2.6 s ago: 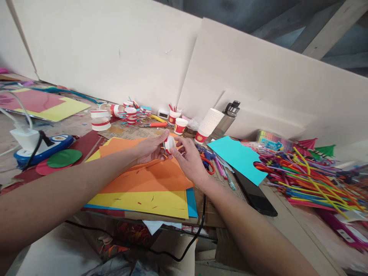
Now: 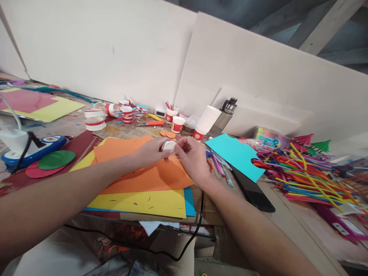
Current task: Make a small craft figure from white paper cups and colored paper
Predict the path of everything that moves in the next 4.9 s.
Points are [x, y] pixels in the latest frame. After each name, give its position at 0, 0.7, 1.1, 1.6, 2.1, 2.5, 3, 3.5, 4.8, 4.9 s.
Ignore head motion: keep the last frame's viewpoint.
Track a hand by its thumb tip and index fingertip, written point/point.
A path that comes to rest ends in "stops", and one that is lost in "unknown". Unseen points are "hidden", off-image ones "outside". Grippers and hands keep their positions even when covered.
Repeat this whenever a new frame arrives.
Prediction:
white paper cup base with red band: [170, 147] [169, 147] [170, 144] [167, 142] [158, 132] [160, 136] [160, 137] [160, 137] [167, 144] [168, 146]
teal gel pen: [227, 176] [227, 176] [227, 176] [227, 176] [227, 176] [227, 176] [229, 179] hidden [227, 135] [224, 137]
left hand: [175, 151]/[173, 151] [172, 152]/[169, 150] [172, 146]/[169, 148] [172, 139]/[170, 140] [163, 129]/[161, 130] [166, 134]/[162, 135] [168, 136]/[163, 136] [170, 136]/[164, 138] [169, 142]/[167, 145] [170, 144]/[168, 147]
right hand: [178, 146]/[178, 148] [173, 150]/[172, 146] [173, 147]/[176, 147] [182, 137]/[183, 136] [225, 135]/[222, 135] [221, 160]/[221, 160] [221, 167]/[221, 163] [223, 173]/[222, 168] [219, 137]/[223, 133] unknown

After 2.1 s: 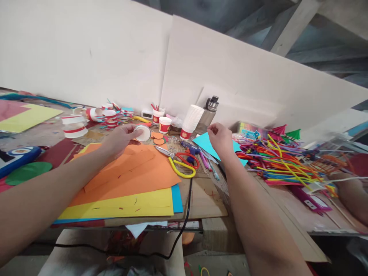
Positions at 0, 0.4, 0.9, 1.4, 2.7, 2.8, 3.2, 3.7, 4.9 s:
white paper cup base with red band: [142, 133] [144, 137] [145, 139] [145, 138] [152, 145] [154, 146] [156, 150] [156, 149] [153, 146]
teal gel pen: [213, 169] [213, 169] [216, 172] hidden [207, 131] [204, 133] [183, 143] [184, 152] [182, 146]
left hand: [146, 130]/[146, 131] [149, 135]/[147, 136] [152, 136]/[149, 137] [154, 136]/[149, 139] [154, 143]/[153, 145] [155, 145]/[154, 147] [156, 149]/[156, 150] [157, 149]/[159, 148] [155, 147]/[158, 146]
right hand: [209, 131]/[206, 131] [208, 155]/[207, 156] [208, 162]/[208, 158] [210, 167]/[209, 163] [202, 134]/[205, 129] unknown

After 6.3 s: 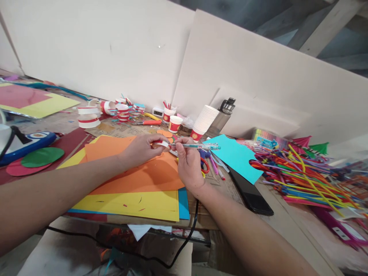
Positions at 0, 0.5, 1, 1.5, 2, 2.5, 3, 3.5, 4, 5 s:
white paper cup base with red band: [163, 145] [163, 145] [163, 145] [163, 145] [163, 145] [164, 147] [164, 148] [164, 149] [164, 149] [163, 136]
teal gel pen: [195, 146] [195, 146] [195, 146] [195, 146] [196, 146] [193, 148] [191, 149] [190, 148] [190, 148] [184, 155]
left hand: [165, 148]/[169, 146] [166, 148]/[170, 145] [165, 148]/[169, 147] [164, 148]/[169, 147] [164, 148]/[168, 147] [163, 150]/[169, 149] [163, 150]/[168, 151] [164, 151]/[168, 152] [163, 152]/[166, 154] [164, 131]/[166, 132]
right hand: [178, 141]/[173, 146] [179, 141]/[173, 147] [178, 142]/[173, 147] [178, 142]/[173, 147] [179, 142]/[174, 146] [175, 144]/[172, 146] [173, 144]/[171, 148] [172, 145]/[170, 149] [171, 144]/[170, 149] [167, 145]/[170, 138]

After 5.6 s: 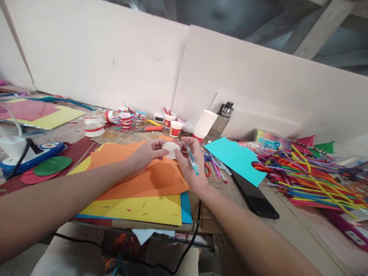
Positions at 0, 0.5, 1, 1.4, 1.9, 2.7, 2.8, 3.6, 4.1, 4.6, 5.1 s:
teal gel pen: [192, 158] [182, 163] [199, 161] [202, 153] [200, 152] [199, 155] [199, 155] [185, 165] [186, 166] [183, 167] [185, 169]
left hand: [171, 152]/[170, 148] [172, 155]/[173, 153] [169, 149]/[169, 148] [169, 150]/[170, 147] [171, 150]/[173, 148] [171, 149]/[171, 149] [171, 151]/[172, 150] [172, 149]/[169, 150] [172, 152]/[180, 146] stops
right hand: [176, 150]/[181, 141] [173, 157]/[174, 144] [184, 145]/[181, 140] [181, 146]/[179, 146] [182, 146]/[179, 146] [181, 148]/[177, 146] [181, 148]/[177, 147] [169, 153]/[176, 145] [175, 151]/[176, 147] [178, 151]/[175, 150] [179, 151]/[178, 156]

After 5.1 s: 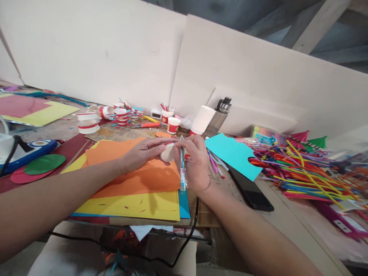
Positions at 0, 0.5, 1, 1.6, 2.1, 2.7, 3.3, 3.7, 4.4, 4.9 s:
teal gel pen: [183, 165] [181, 160] [177, 161] [194, 158] [198, 151] stops
left hand: [166, 147]/[176, 142] [175, 156]/[177, 151] [172, 152]/[174, 154] [171, 151]/[176, 149] [172, 151]/[175, 147] [171, 152]/[176, 150] [170, 153]/[176, 151] [170, 153]/[176, 150] [172, 151]/[176, 147] [171, 150]/[176, 147]
right hand: [177, 148]/[176, 152] [175, 150]/[174, 152] [171, 151]/[171, 154] [176, 145]/[177, 145] [182, 143]/[179, 148] [177, 144]/[177, 149] [176, 145]/[176, 151] [178, 144]/[177, 151] stops

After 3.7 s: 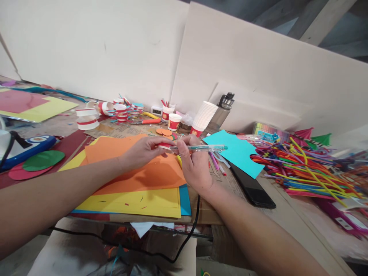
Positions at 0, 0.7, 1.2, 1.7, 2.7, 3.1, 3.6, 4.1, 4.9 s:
white paper cup base with red band: [166, 147] [165, 146] [165, 146] [165, 146] [166, 148] [161, 147] [161, 146] [168, 155] [174, 153]
cup base with blue paper circle: hidden hidden hidden hidden hidden hidden hidden [161, 155] [159, 140]
teal gel pen: [199, 148] [203, 146] [200, 147] [200, 146] [215, 136] [213, 153] [224, 171] stops
left hand: [171, 150]/[177, 147] [173, 148]/[177, 143] [172, 147]/[177, 144] [172, 147]/[177, 144] [171, 148]/[174, 145] [167, 141]/[168, 141] [165, 141]/[166, 142] [171, 144]/[175, 150] [158, 128]/[165, 138]
right hand: [180, 140]/[179, 148] [183, 137]/[182, 145] [181, 138]/[180, 147] [180, 139]/[179, 147] [196, 127]/[192, 138] [216, 150]/[205, 148] [209, 146]/[204, 140] [165, 163]/[166, 146] [171, 157]/[174, 149]

